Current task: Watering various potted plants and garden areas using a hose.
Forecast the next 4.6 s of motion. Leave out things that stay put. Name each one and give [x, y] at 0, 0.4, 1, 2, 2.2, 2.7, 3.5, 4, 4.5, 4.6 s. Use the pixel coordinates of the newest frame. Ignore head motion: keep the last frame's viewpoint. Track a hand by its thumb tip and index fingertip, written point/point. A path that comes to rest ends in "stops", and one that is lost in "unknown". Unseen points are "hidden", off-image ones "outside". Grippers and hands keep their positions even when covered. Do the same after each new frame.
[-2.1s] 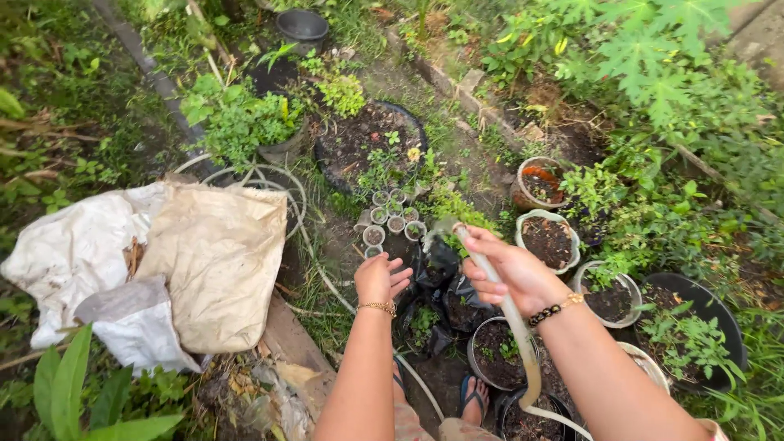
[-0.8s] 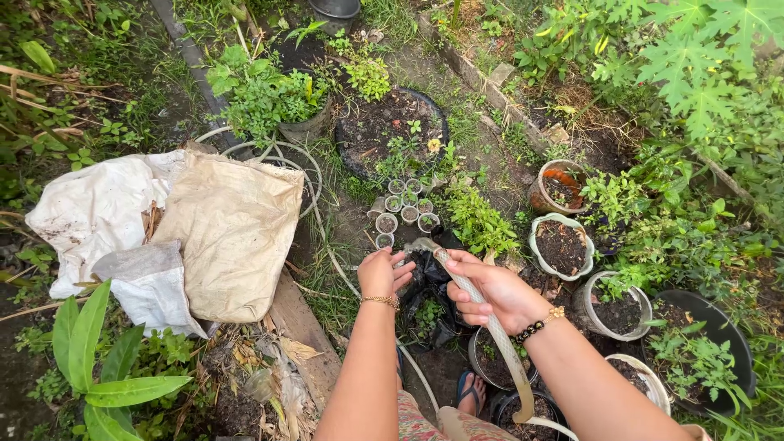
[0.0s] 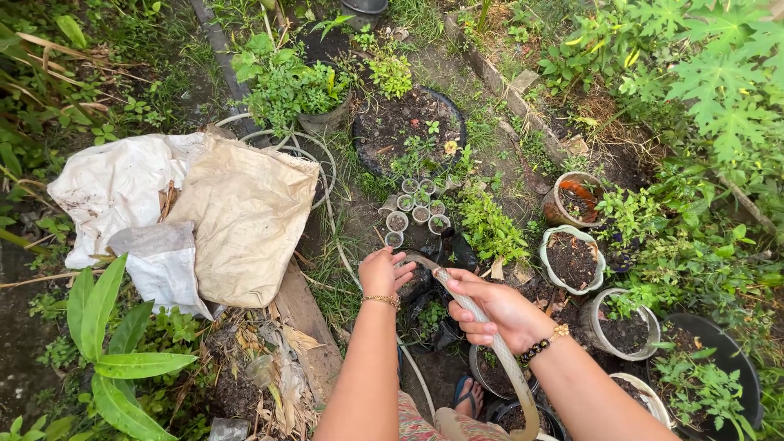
translucent white garden hose: [506, 358] [518, 364] [549, 372] [578, 410] [576, 412] [569, 414] [561, 429] [569, 439] outside outside
left hand: [388, 250]/[391, 247] [393, 248]/[397, 246] [401, 249]/[404, 244] [423, 257]/[424, 253] [419, 259]/[423, 255] [415, 259]/[419, 256] [423, 260]/[424, 257] [435, 263]/[436, 260] [484, 276]/[483, 274] [500, 285]/[500, 283]
right hand: [454, 281]/[441, 277] [462, 291]/[459, 290] [494, 295]/[492, 299] [522, 331]/[506, 323] [515, 331]/[499, 324] [507, 332]/[489, 328] [493, 352]/[477, 352] [505, 362]/[500, 364] [588, 371]/[582, 370] [607, 391]/[602, 395]

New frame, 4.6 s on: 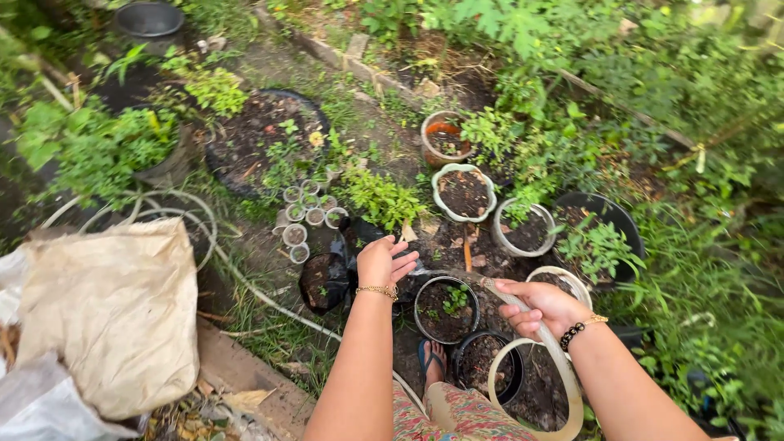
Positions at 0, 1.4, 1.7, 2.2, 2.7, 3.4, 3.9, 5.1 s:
translucent white garden hose: [556, 355] [494, 303] [495, 298] [490, 301] [484, 309] [451, 310] [436, 288] [434, 257]
left hand: [389, 238]/[392, 236] [286, 243]/[288, 242] [284, 251]/[281, 244] [284, 240]/[284, 235] [286, 240]/[286, 236] [262, 261]/[259, 254] [253, 267]/[249, 260] [267, 247]/[265, 238]
right hand: [502, 283]/[501, 287] [449, 258]/[443, 254] [453, 247]/[448, 248] [453, 254]/[452, 254] [442, 258]/[444, 260] [393, 264]/[388, 260] [373, 239]/[366, 237] [378, 193]/[376, 196]

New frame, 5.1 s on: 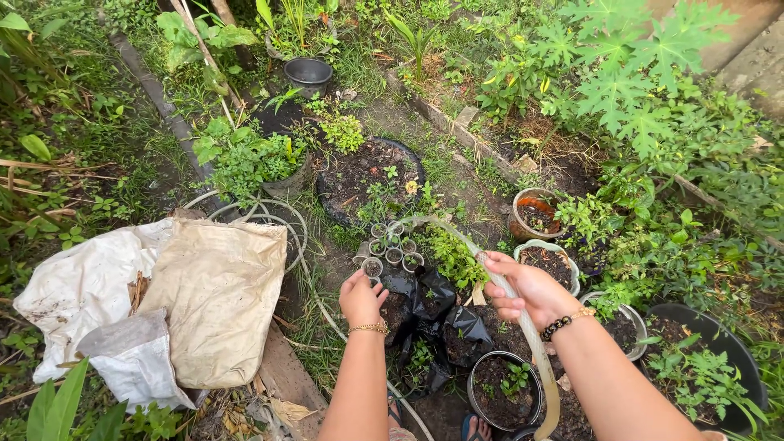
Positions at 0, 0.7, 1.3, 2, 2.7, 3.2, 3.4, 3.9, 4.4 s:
translucent white garden hose: [533, 337] [550, 320] [591, 326] [593, 323] [586, 310] [565, 287] [570, 297] [506, 334] [594, 361]
left hand: [363, 279]/[362, 271] [385, 256]/[385, 250] [478, 198]/[478, 182] [482, 196]/[484, 189] [466, 195]/[469, 190] [566, 308]/[580, 306] [571, 311]/[578, 328] [552, 234]/[564, 268] [548, 210]/[570, 251]
right hand: [489, 259]/[486, 262] [531, 238]/[525, 238] [597, 230]/[594, 231] [601, 243]/[598, 244] [594, 237]/[590, 237] [601, 187]/[594, 193] [628, 196]/[604, 203] [518, 430]/[510, 404] outside

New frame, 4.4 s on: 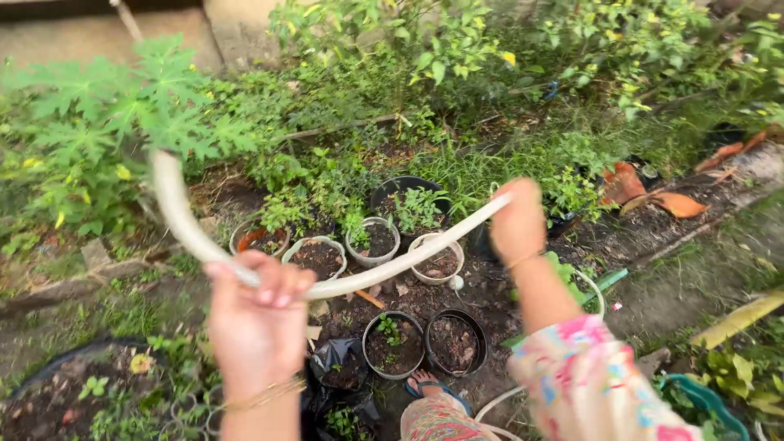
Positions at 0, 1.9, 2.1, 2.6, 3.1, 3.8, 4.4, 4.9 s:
translucent white garden hose: [361, 279] outside outside outside outside outside outside outside
left hand: [205, 261]/[253, 262] outside outside outside outside outside outside outside

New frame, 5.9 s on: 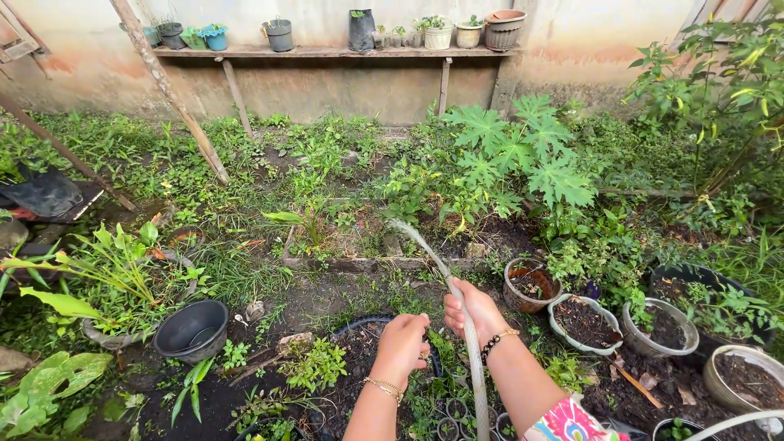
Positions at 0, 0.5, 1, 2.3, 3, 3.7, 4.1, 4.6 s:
translucent white garden hose: [475, 361] [476, 360] [475, 362] [450, 359] [455, 354] [443, 330] [441, 334] [462, 345]
left hand: [425, 318]/[426, 327] [425, 315]/[426, 325] [424, 313]/[425, 322] [408, 308]/[390, 301] [415, 305]/[396, 300] [412, 296]/[394, 294] [414, 301]/[392, 298] [411, 305]/[398, 298]
right hand: [456, 279]/[452, 290] [457, 274]/[459, 294] [451, 277]/[452, 296] [412, 269]/[408, 281] [416, 268]/[412, 278] [407, 270]/[421, 299] [406, 275]/[419, 304] [427, 269]/[441, 299]

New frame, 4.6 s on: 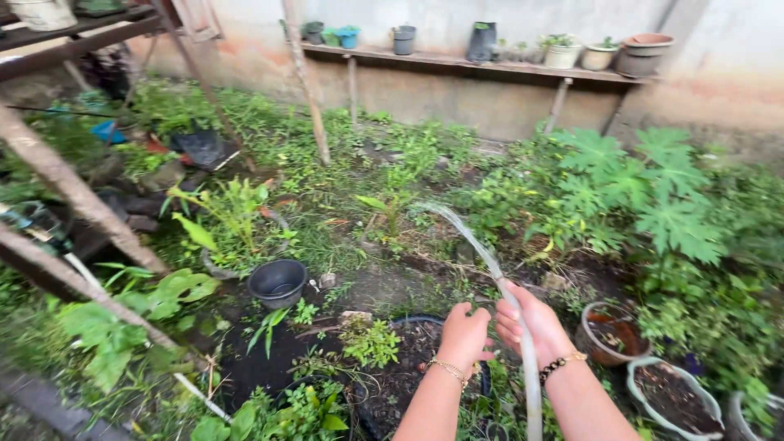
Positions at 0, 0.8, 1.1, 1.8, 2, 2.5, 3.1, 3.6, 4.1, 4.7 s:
translucent white garden hose: [530, 365] [563, 367] [568, 299] [607, 293] [616, 297] [622, 285] [677, 216] [623, 314] [574, 297] [581, 227]
left hand: [485, 313]/[470, 304] [490, 310]/[476, 302] [557, 334]/[552, 336] [589, 333]/[581, 333] [598, 333]/[590, 332] [603, 317]/[601, 318] [669, 229]/[674, 238] [637, 242]/[637, 249] [541, 185]/[545, 192] [538, 124]/[545, 130]
right hand: [508, 282]/[517, 313] [561, 288]/[563, 316] [577, 217]/[558, 210] [643, 212]/[622, 209] [655, 212]/[635, 206] [659, 189]/[639, 184] [722, 99]/[705, 96] [672, 171]/[646, 160] [580, 212]/[549, 220] [558, 147]/[550, 148]

